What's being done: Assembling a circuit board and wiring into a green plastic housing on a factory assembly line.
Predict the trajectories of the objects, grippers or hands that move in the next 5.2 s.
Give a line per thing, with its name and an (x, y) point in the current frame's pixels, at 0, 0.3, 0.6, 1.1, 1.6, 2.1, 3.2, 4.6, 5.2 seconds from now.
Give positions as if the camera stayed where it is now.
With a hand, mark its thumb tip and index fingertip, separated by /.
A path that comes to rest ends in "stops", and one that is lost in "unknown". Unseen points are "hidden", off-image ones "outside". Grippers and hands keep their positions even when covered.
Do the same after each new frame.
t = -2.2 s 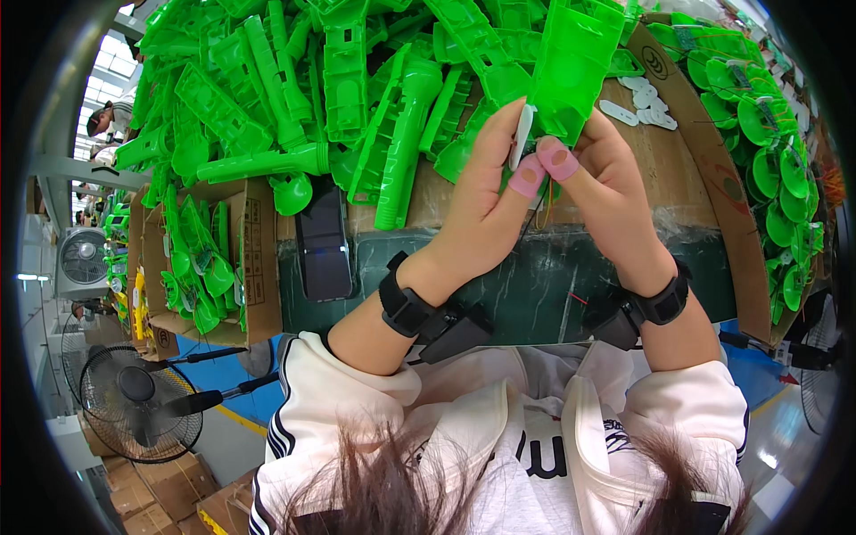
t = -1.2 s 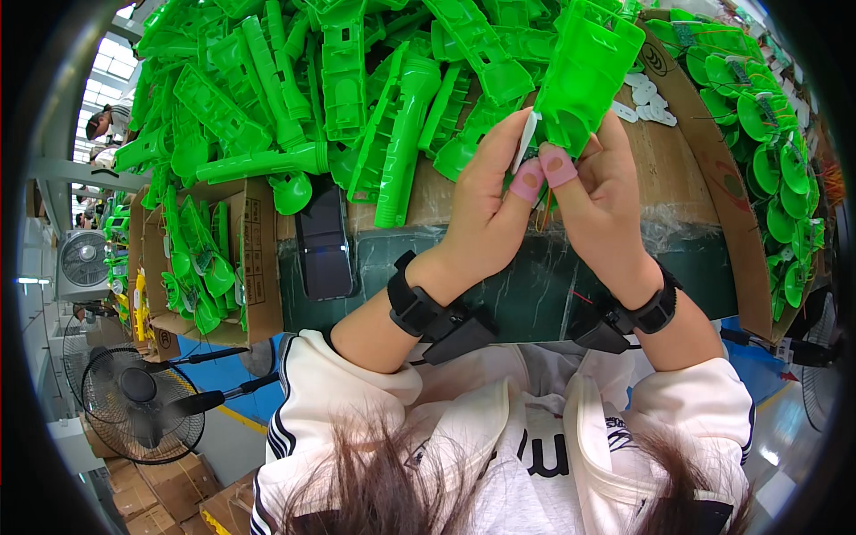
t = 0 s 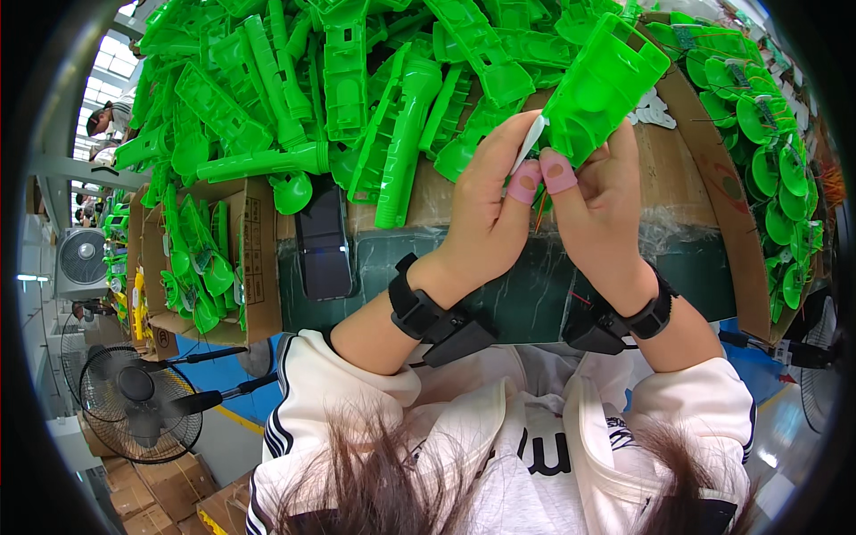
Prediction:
green plastic housing: (593, 96) (594, 100) (584, 83) (561, 89) (408, 139) (331, 214) (339, 257) (341, 252) (381, 259)
white wired battery: hidden hidden hidden hidden hidden (572, 322) (600, 225) (538, 328) (641, 278)
left hand: (533, 172)/(537, 121) (531, 173)/(535, 123) (535, 164)/(535, 117) (454, 112)/(476, 151) (389, 139)/(433, 85) (287, 220)/(311, 163) (313, 274)/(307, 200) (305, 264)/(282, 235) (347, 265)/(328, 196)
right hand: (550, 154)/(576, 107) (552, 155)/(577, 110) (553, 145)/(572, 96) (583, 116)/(564, 74) (524, 252)/(510, 223) (549, 321)/(543, 272) (626, 243)/(612, 227) (536, 343)/(552, 369) (636, 318)/(644, 297)

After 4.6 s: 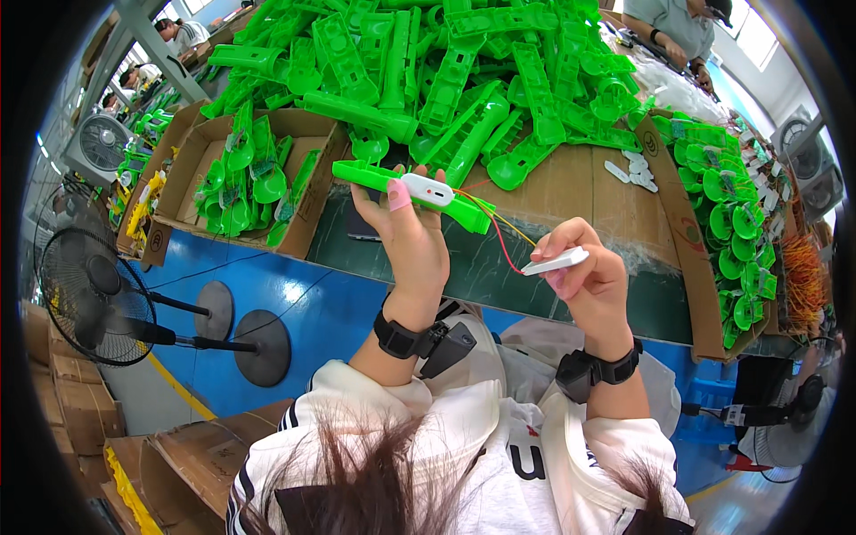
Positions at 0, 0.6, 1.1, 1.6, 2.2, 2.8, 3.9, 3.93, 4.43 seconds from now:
green plastic housing: (412, 193) (449, 200) (435, 200) (482, 213) (517, 241) (543, 249) (547, 249) (548, 251) (306, 176)
white wired battery: (555, 261) (624, 209) (602, 239) (609, 168) (575, 179) hidden hidden hidden hidden
left hand: (391, 183)/(362, 169) (433, 188)/(422, 149) (409, 182)/(401, 159) (450, 204)/(482, 166) (527, 267)/(511, 178) (534, 296)/(535, 221) (545, 285)/(550, 241) (542, 285)/(548, 244) (292, 208)/(300, 161)
right hand: (551, 276)/(562, 294) (622, 234)/(626, 223) (586, 254)/(596, 263) (594, 200)/(610, 153) (590, 179)/(569, 172) (568, 210)/(573, 200) (596, 206)/(584, 199) (595, 206)/(584, 199) (640, 205)/(627, 201)

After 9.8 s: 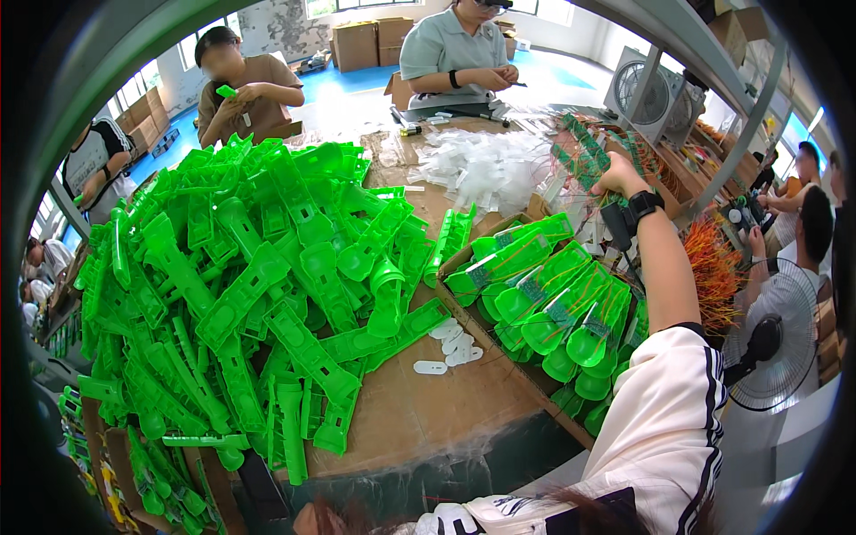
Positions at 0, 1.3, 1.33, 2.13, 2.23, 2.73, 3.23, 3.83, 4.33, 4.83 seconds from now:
bunch of wired circuit board strips: (586, 155) (303, 441) (305, 440) (338, 421) (342, 421) (358, 421) (358, 411) (347, 424) (350, 435) (351, 420)
left hand: (331, 515)/(329, 512) (306, 528)/(310, 528) (307, 528)/(310, 528) (307, 455)/(295, 439) (325, 438)/(306, 417) (353, 439)/(341, 421) (357, 422)/(342, 426) (343, 456)/(326, 433) (347, 474)/(351, 441) (344, 402)/(325, 379)
right hand: (594, 194)/(608, 155) (377, 456)/(328, 420) (376, 452)/(330, 420) (382, 385)/(388, 360) (377, 393)/(382, 373) (393, 411)/(387, 392) (369, 399)/(377, 386) (411, 375)/(403, 356) (422, 350)/(422, 338) (420, 380)/(415, 366)

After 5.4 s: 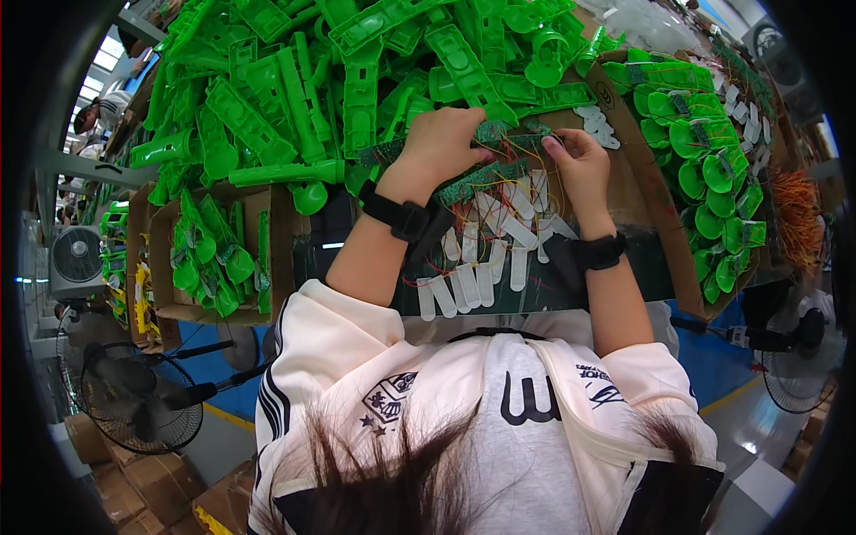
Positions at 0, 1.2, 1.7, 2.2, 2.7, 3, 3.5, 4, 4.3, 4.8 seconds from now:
bunch of wired circuit board strips: (492, 155) (486, 159) (483, 157) (483, 155) (475, 156) stops
left hand: (491, 158)/(474, 128) (481, 153)/(466, 137) (486, 156)/(475, 129) (475, 149)/(461, 138) (464, 158)/(456, 125) (454, 162)/(447, 138) (460, 152)/(452, 136) (457, 155)/(451, 138) (448, 153)/(441, 146) (452, 148)/(437, 154)
right hand: (546, 141)/(553, 135) (513, 142)/(529, 143) (504, 150)/(508, 132) (496, 146)/(505, 144) (502, 149)/(512, 136) (486, 153)/(496, 127) (480, 139)/(487, 127) (510, 139)/(498, 115) (506, 146)/(492, 114) (485, 136)/(496, 118)

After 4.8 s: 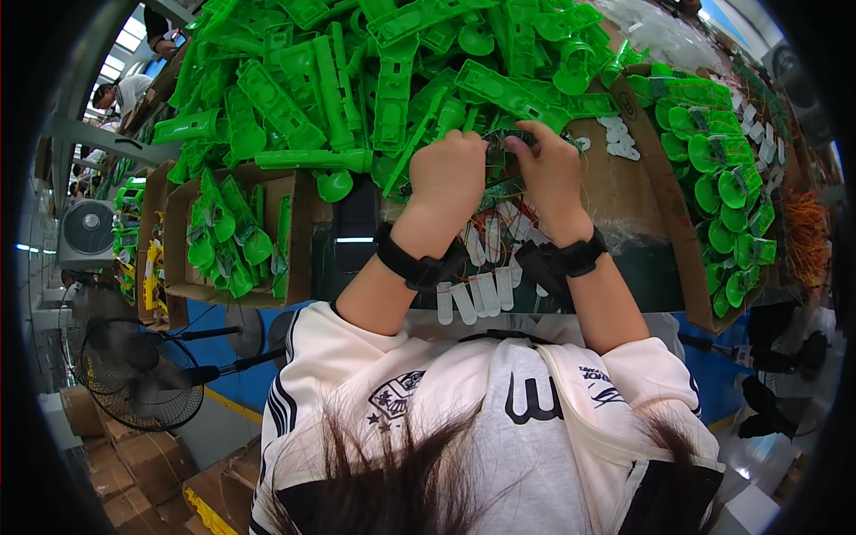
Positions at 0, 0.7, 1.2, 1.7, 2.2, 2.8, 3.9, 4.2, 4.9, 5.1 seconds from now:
bunch of wired circuit board strips: (496, 158) (483, 160) (480, 169) (469, 163) (465, 170) (455, 170) (508, 180) (507, 179) (501, 185) (502, 185)
left hand: (480, 147)/(464, 152) (459, 152)/(456, 148) (467, 149)/(465, 133) (454, 152)/(447, 143) (453, 158)/(449, 138) (436, 153)/(425, 157) (493, 207)/(480, 183) (494, 203)/(483, 179) (490, 214)/(488, 173) (489, 216)/(486, 178)
right hand: (512, 139)/(523, 122) (490, 144)/(503, 135) (488, 150)/(488, 121) (476, 144)/(480, 130) (473, 153)/(472, 126) (459, 148)/(466, 140) (541, 175)/(550, 164) (531, 172)/(545, 165) (514, 199)/(511, 171) (513, 197)/(508, 169)

